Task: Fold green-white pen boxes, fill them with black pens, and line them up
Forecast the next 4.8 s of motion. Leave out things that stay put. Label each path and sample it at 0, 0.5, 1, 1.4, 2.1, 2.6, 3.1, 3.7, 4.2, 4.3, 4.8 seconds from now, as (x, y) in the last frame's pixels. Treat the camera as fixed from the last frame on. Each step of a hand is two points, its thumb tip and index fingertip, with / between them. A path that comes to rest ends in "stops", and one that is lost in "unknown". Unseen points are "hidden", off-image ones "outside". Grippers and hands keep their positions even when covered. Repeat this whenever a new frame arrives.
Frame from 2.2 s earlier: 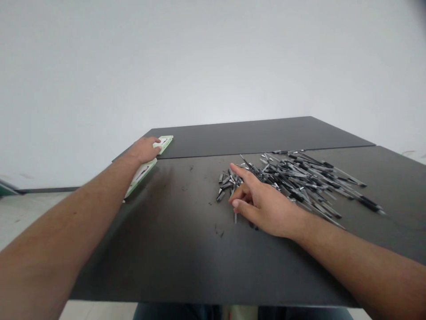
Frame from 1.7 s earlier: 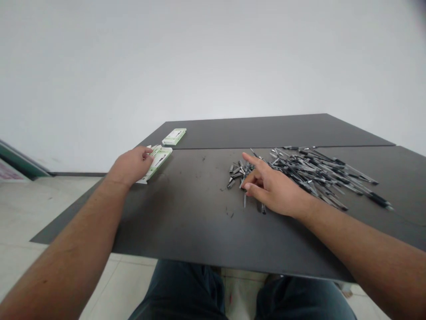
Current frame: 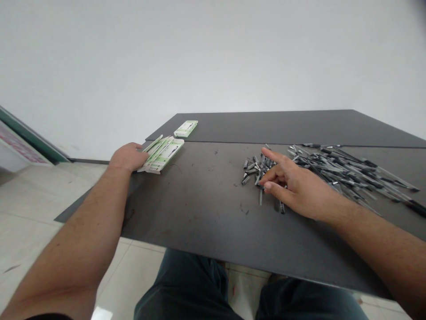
green-white pen box: (152, 145) (130, 123) (272, 152) (279, 154) (258, 157) (260, 156) (262, 153) (264, 153) (260, 169) (260, 174) (263, 195)
left hand: (150, 154)/(143, 149) (129, 140)/(126, 137) (241, 166)/(251, 153) (263, 177)/(266, 140) (256, 163)/(255, 161) (249, 156)/(252, 159) (256, 163)/(256, 158) (261, 167)/(264, 167) (258, 166)/(256, 171) (261, 171)/(259, 175) (265, 178)/(262, 184)
right hand: (265, 183)/(259, 150) (266, 183)/(257, 152) (265, 170)/(256, 168) (271, 159)/(271, 161) (265, 168)/(273, 175) (277, 168)/(268, 177) (274, 174)/(262, 176) (263, 174)/(266, 174) (262, 185)/(266, 184) (263, 178)/(265, 180) (267, 172)/(263, 173)

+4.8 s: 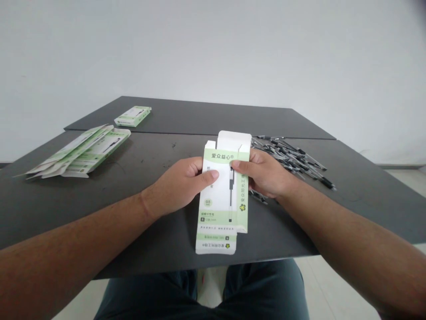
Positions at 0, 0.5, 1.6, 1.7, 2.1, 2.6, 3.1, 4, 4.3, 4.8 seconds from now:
green-white pen box: (223, 192) (229, 206) (221, 201) (222, 201) (222, 201) (222, 208) stops
left hand: (224, 174)/(222, 181) (227, 176)/(226, 184) (226, 174)/(222, 182) (225, 175)/(222, 182) (221, 174)/(221, 177) (223, 178)/(220, 183) (226, 178)/(221, 184) (225, 175)/(215, 188) (224, 174)/(213, 188) (223, 175)/(216, 185)
right hand: (225, 167)/(223, 168) (230, 167)/(227, 176) (228, 162)/(227, 175) (228, 161)/(228, 174) (225, 169)/(224, 178) (224, 171)/(224, 182) (226, 167)/(224, 177) (223, 173)/(226, 183) stops

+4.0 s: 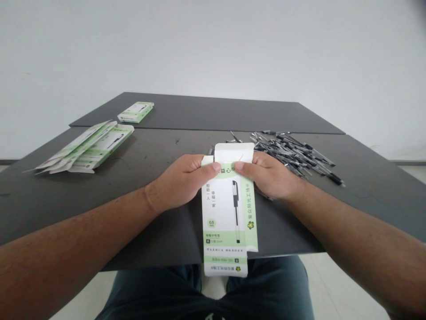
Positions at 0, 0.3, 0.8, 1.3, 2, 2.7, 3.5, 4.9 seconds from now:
green-white pen box: (228, 208) (229, 209) (228, 205) (228, 203) (227, 208) (227, 211) (224, 220) (221, 159)
left hand: (229, 171)/(218, 184) (227, 170)/(216, 184) (226, 171)/(220, 181) (227, 175)/(222, 184) (226, 177)/(222, 185) (225, 173)/(214, 185) (225, 175)/(223, 181) (214, 148)/(215, 154)

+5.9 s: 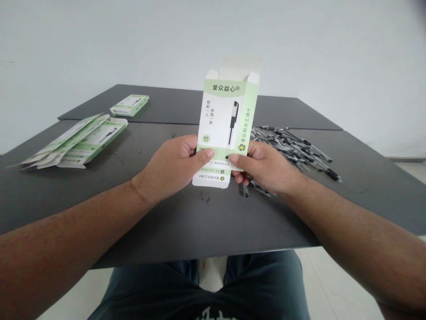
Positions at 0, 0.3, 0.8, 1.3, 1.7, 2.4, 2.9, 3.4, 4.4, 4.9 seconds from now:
green-white pen box: (226, 123) (228, 123) (234, 124) (231, 124) (230, 126) (227, 126) (225, 139) (210, 148) (191, 123) (178, 134)
left hand: (220, 151)/(218, 153) (220, 156)/(220, 155) (222, 163)/(221, 172) (221, 165)/(216, 176) (224, 165)/(214, 177) (226, 165)/(212, 178) (223, 153)/(209, 160) (225, 169)/(231, 158) (202, 119)/(197, 117) (192, 153)/(221, 119)
right hand: (220, 161)/(228, 166) (229, 148)/(228, 154) (237, 136)/(232, 145) (234, 136)/(232, 146) (234, 137)/(232, 146) (229, 146)/(226, 145) (230, 150)/(222, 136) (226, 156)/(222, 161) (215, 179)/(207, 175) (219, 180)/(206, 188)

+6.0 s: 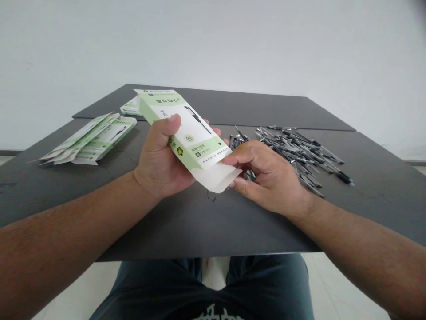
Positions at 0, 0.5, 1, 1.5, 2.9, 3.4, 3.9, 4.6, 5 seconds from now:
green-white pen box: (186, 136) (189, 136) (191, 140) (193, 140) (224, 128) (227, 117) (221, 110) (165, 108) (164, 103)
left hand: (188, 112)/(207, 126) (197, 119)/(206, 125) (192, 114)/(206, 129) (192, 115)/(209, 127) (226, 156)/(222, 137) (227, 155)/(219, 143) (209, 133)/(210, 132) (166, 115)/(157, 105) (171, 122)/(167, 114)
right hand: (222, 184)/(222, 168) (230, 168)/(231, 163) (229, 172)/(219, 170) (230, 172)/(223, 172) (230, 157)/(226, 137) (232, 158)/(230, 135) (232, 158)/(229, 128) (235, 159)/(229, 125) (234, 162)/(226, 129)

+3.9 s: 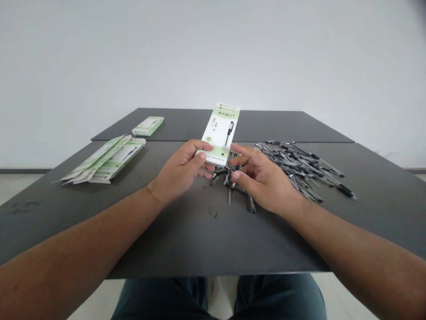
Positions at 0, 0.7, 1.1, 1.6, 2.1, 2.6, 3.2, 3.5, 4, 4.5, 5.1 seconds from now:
green-white pen box: (220, 134) (173, 129) (171, 125) (164, 123) (160, 127) stops
green-white pen box: (121, 160) (121, 160) (121, 160) (121, 160) (121, 160) (121, 160) (124, 155) (126, 154) (130, 156) (129, 157) (134, 158)
left hand: (211, 154)/(212, 153) (173, 135)/(165, 126) (177, 141)/(173, 134) (173, 137)/(167, 131) (134, 129)/(134, 119) (105, 149)/(96, 141) (132, 168)/(124, 157) (130, 170)/(123, 165) (129, 166)/(126, 166) (140, 169)/(139, 158) (133, 174)/(134, 159)
right hand: (232, 175)/(229, 148) (235, 177)/(228, 146) (234, 179)/(226, 150) (235, 179)/(225, 151) (236, 175)/(230, 147) (236, 176)/(229, 150) (236, 178)/(228, 150) (235, 178)/(227, 151) (236, 179)/(226, 153) stops

